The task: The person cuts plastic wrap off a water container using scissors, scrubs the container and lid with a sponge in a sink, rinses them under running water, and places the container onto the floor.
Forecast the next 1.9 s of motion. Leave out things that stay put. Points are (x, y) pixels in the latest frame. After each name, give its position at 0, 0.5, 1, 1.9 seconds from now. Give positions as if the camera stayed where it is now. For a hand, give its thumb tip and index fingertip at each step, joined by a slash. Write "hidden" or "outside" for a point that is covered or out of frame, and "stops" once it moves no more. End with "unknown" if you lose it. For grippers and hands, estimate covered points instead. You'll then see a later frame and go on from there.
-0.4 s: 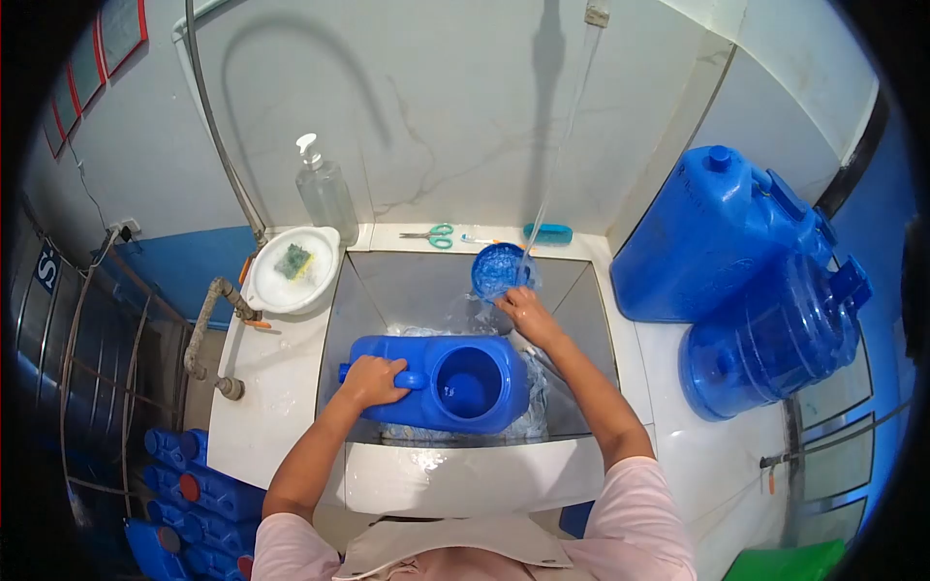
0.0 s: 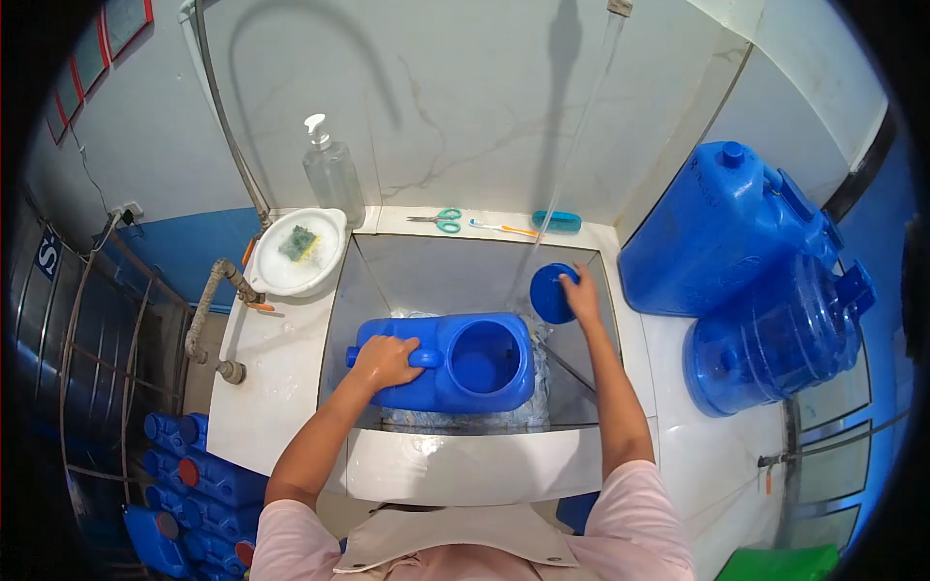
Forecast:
blue plastic jerrycan: (440, 363) (465, 358) (464, 370) (79, 430)
round blue lid: (554, 293) (526, 339) (521, 343) hidden
left hand: (420, 365)/(410, 353) (459, 354)/(449, 345) (460, 365)/(453, 357) unknown
right hand: (566, 272)/(570, 262) (533, 317)/(536, 292) (512, 332)/(538, 303) (227, 356)/(231, 367)

